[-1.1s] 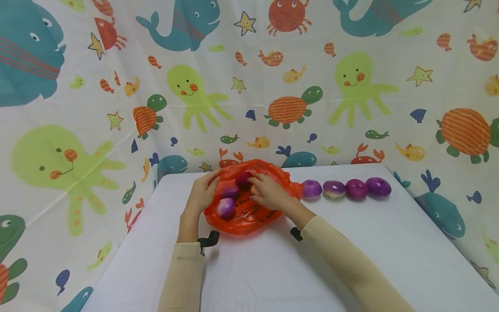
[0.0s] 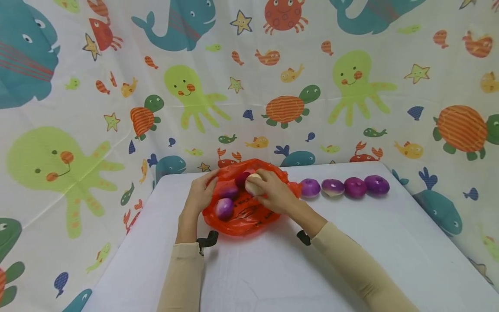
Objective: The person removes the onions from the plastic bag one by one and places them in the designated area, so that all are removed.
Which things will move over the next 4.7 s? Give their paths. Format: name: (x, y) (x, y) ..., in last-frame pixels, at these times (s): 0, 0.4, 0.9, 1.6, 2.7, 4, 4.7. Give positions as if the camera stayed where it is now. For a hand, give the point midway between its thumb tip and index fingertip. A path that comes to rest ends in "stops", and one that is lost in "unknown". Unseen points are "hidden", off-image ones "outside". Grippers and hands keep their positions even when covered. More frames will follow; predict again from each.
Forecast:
cream-white onion: (254, 184) (280, 174) (313, 171) (344, 180) (379, 193) (385, 202) (388, 204)
right hand: (247, 190) (271, 176) (305, 172) (338, 181) (373, 194) (383, 204) (358, 174)

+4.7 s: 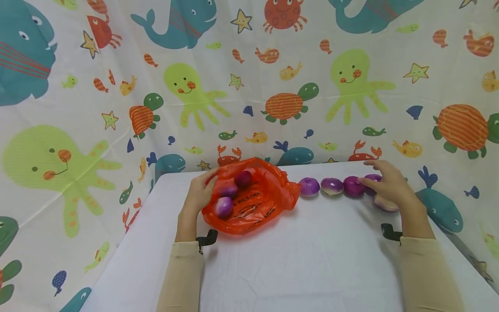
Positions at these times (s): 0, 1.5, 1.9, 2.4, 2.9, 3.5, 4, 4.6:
purple and white onion: (224, 207) (224, 207) (223, 208) (227, 210) (230, 210) (243, 195) (253, 189) (282, 172)
right hand: (358, 173) (219, 204) (217, 211) (219, 213) (223, 212) (233, 198) (243, 192) (273, 175)

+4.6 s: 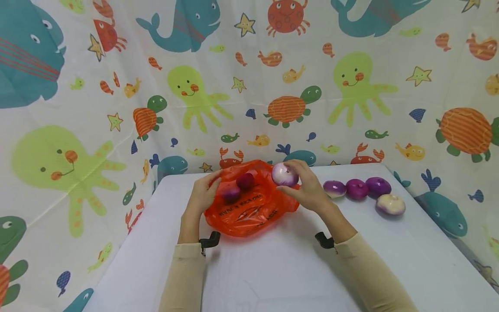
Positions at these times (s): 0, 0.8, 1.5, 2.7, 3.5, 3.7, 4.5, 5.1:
purple and white onion: (285, 174) (318, 168) (339, 173) (361, 195) (362, 202) (362, 202) (364, 204) (364, 205)
right hand: (276, 177) (310, 169) (332, 173) (351, 196) (353, 202) (354, 204) (350, 194) (322, 175)

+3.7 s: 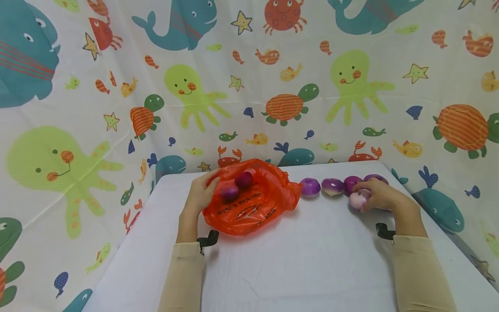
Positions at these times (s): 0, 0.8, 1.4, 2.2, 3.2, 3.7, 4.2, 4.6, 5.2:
right hand: (352, 201) (348, 191) (320, 173) (291, 176) (259, 186) (248, 193) (241, 189) (234, 190) (226, 192)

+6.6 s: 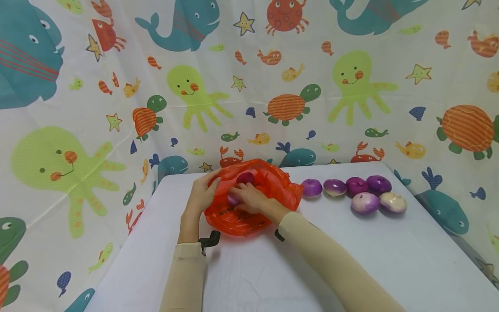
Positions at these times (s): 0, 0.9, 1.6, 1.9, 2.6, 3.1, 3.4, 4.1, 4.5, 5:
purple and white onion: (235, 198) (242, 192) (256, 182) (263, 179) (299, 171) (314, 173) (321, 175) (333, 187) (338, 194) (337, 202)
right hand: (226, 201) (230, 193) (244, 184) (252, 180) (288, 170) (303, 174) (310, 177) (324, 189) (327, 196) (325, 202)

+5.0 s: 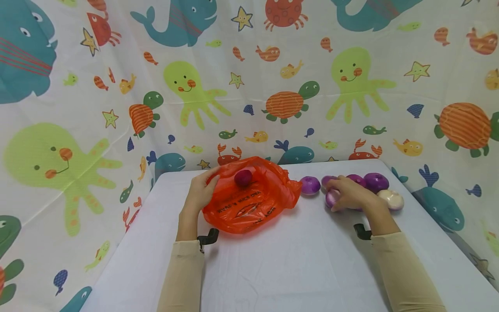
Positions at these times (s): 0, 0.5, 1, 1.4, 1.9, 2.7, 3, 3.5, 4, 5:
dark purple onion: (243, 178) (243, 178) (243, 178) (243, 178) (243, 178) (243, 183) (245, 187) (242, 186) (247, 181) (263, 181)
right hand: (323, 200) (320, 197) (278, 182) (246, 193) (238, 182) (235, 186) (235, 187) (234, 188) (239, 183) (257, 186)

